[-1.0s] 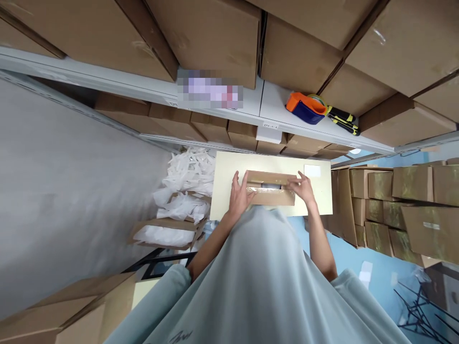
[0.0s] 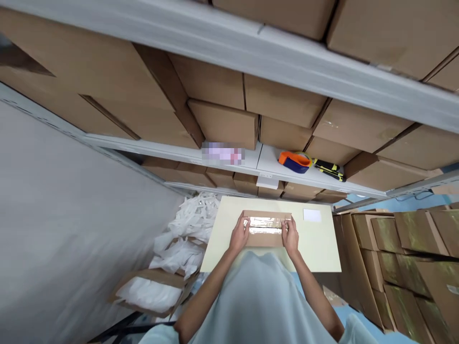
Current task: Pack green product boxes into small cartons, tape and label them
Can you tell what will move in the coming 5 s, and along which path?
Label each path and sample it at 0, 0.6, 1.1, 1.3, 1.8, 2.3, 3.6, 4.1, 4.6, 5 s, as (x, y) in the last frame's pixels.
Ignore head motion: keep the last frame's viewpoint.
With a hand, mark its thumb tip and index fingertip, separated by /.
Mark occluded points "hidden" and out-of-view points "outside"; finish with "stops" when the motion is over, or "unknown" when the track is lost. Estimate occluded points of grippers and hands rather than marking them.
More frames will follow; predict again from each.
small brown cardboard carton: (266, 228) (250, 230) stops
orange and blue tape dispenser: (295, 161) (295, 161) (295, 161) (295, 161) (295, 161) (292, 162) (280, 230) (273, 238) (262, 246) (273, 248)
left hand: (248, 222)/(250, 221) (280, 190)/(282, 193) (280, 196)/(284, 200) (280, 196)/(284, 198) (280, 196)/(285, 193) (273, 197)/(272, 199) (249, 242)/(255, 233) (247, 247)/(253, 244) (243, 240)/(244, 225) (243, 236)/(238, 221)
right hand: (284, 223)/(282, 225) (293, 168)/(296, 163) (304, 160)/(305, 160) (301, 161)/(301, 161) (279, 181)/(274, 181) (295, 167)/(298, 161) (278, 240)/(277, 236) (272, 253)/(274, 245) (264, 259)/(273, 250) (273, 258)/(282, 251)

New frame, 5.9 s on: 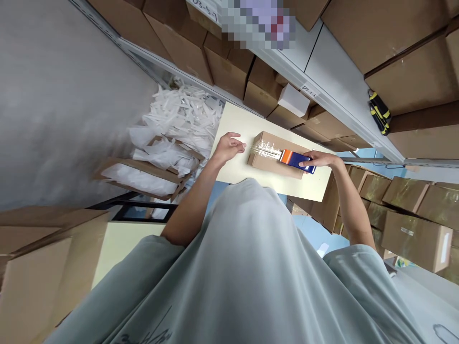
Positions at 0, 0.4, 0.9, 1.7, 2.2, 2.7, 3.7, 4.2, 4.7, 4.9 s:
small brown cardboard carton: (277, 157) (277, 155) (281, 156) (291, 158) (288, 157) (291, 159) (291, 158) (285, 157) stops
orange and blue tape dispenser: (298, 161) (296, 161) (296, 163) (331, 171) (316, 169) (319, 171) (349, 81) stops
left hand: (247, 147)/(240, 137) (257, 149)/(250, 143) (261, 144)/(258, 139) (267, 145)/(260, 142) (270, 146)/(257, 132) (276, 149)/(273, 141) (306, 134)/(310, 117) (274, 153)/(258, 151) (263, 147)/(256, 146) (261, 151)/(261, 143)
right hand: (298, 169)/(302, 167) (295, 169)/(300, 168) (293, 171)/(299, 168) (329, 176)/(331, 177) (314, 174)/(317, 174) (310, 173)/(310, 170) (346, 112)/(357, 94) (298, 158)/(301, 156) (304, 159)/(304, 155) (302, 165)/(301, 161)

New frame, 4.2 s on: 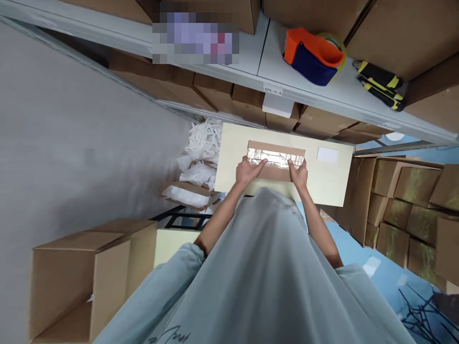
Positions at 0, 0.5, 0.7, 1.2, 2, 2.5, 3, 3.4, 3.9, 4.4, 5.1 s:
small brown cardboard carton: (275, 161) (276, 161) (275, 163) (269, 156) (262, 158) stops
orange and blue tape dispenser: (314, 56) (314, 56) (314, 56) (314, 56) (314, 56) (313, 55) (306, 113) (306, 197) (308, 210) (305, 213) (307, 215)
left hand: (266, 160)/(253, 160) (253, 155)/(250, 155) (250, 160)/(251, 152) (239, 171)/(242, 164) (227, 160)/(229, 151) (232, 153)/(227, 137) (262, 189)/(256, 175) (286, 207)/(278, 195) (287, 211)/(278, 197) (283, 209)/(274, 195) (291, 214)/(280, 196)
right hand: (293, 160)/(300, 157) (300, 160)/(305, 155) (297, 167)/(300, 163) (285, 180)/(289, 177) (280, 180)/(295, 169) (309, 78)/(325, 58) (302, 133)/(310, 116) (303, 207)/(304, 197) (308, 220)/(309, 210) (309, 225)/(311, 213) (312, 226)/(312, 215)

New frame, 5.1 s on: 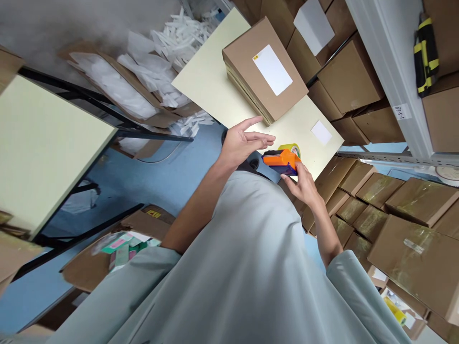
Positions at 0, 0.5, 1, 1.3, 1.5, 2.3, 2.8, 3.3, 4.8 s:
small brown cardboard carton: (265, 71) (265, 71) (265, 71) (265, 71) (265, 71) (265, 71) (265, 71) (270, 60) (274, 94)
orange and blue tape dispenser: (282, 161) (283, 162) (283, 159) (281, 161) (277, 158) (292, 156) (291, 154) (290, 157) (289, 133)
left hand: (268, 142)/(264, 119) (272, 141)/(269, 125) (274, 145)/(270, 131) (276, 146)/(271, 131) (270, 140)/(264, 128) (260, 102)/(250, 94) (255, 98)/(242, 96) (289, 100)/(275, 94) (253, 112)/(248, 87)
right hand: (281, 176)/(285, 168) (281, 179)/(287, 169) (281, 176)/(285, 166) (279, 177)/(284, 168) (276, 173)/(282, 167) (287, 164)/(291, 160) (285, 162)/(288, 161) (285, 164)/(286, 162) (288, 142)/(285, 137)

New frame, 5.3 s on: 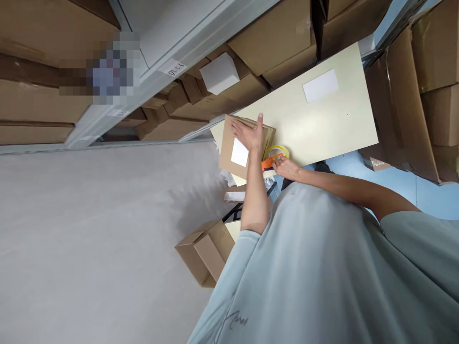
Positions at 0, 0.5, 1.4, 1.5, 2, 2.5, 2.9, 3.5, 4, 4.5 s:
orange and blue tape dispenser: (275, 160) (301, 153) (284, 148) (284, 148) (307, 110) (295, 124) (296, 94) outside outside outside
left hand: (257, 119)/(232, 116) (262, 123)/(237, 115) (276, 153)/(268, 137) (274, 151)/(267, 137) (278, 151)/(266, 137) (271, 155)/(266, 137) (275, 157)/(264, 135) (198, 84)/(162, 28) (209, 141)/(213, 140) (230, 145)/(226, 140)
right hand: (278, 166)/(274, 163) (311, 156)/(301, 153) (290, 151)/(284, 149) (290, 151)/(285, 150) (311, 110)/(319, 119) (293, 131)/(296, 126) (282, 109)/(296, 97) (138, 8)/outside (256, 128)/(262, 134) (262, 119)/(256, 129)

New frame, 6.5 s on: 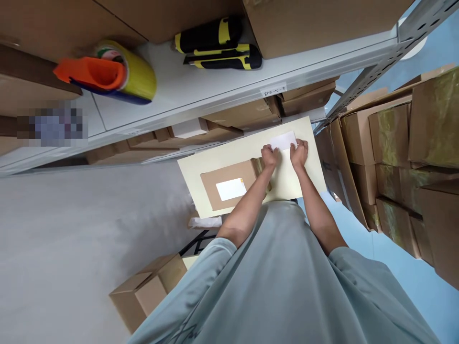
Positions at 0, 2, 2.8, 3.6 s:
white label with yellow corner mark: (283, 141) (260, 146) (263, 146) (243, 172)
left hand: (276, 148)/(273, 147) (252, 139)/(252, 141) (252, 144)/(254, 148) (194, 198)/(207, 195)
right hand: (293, 144)/(294, 140) (276, 151)/(272, 137) (274, 152)/(272, 138) (262, 155)/(257, 166)

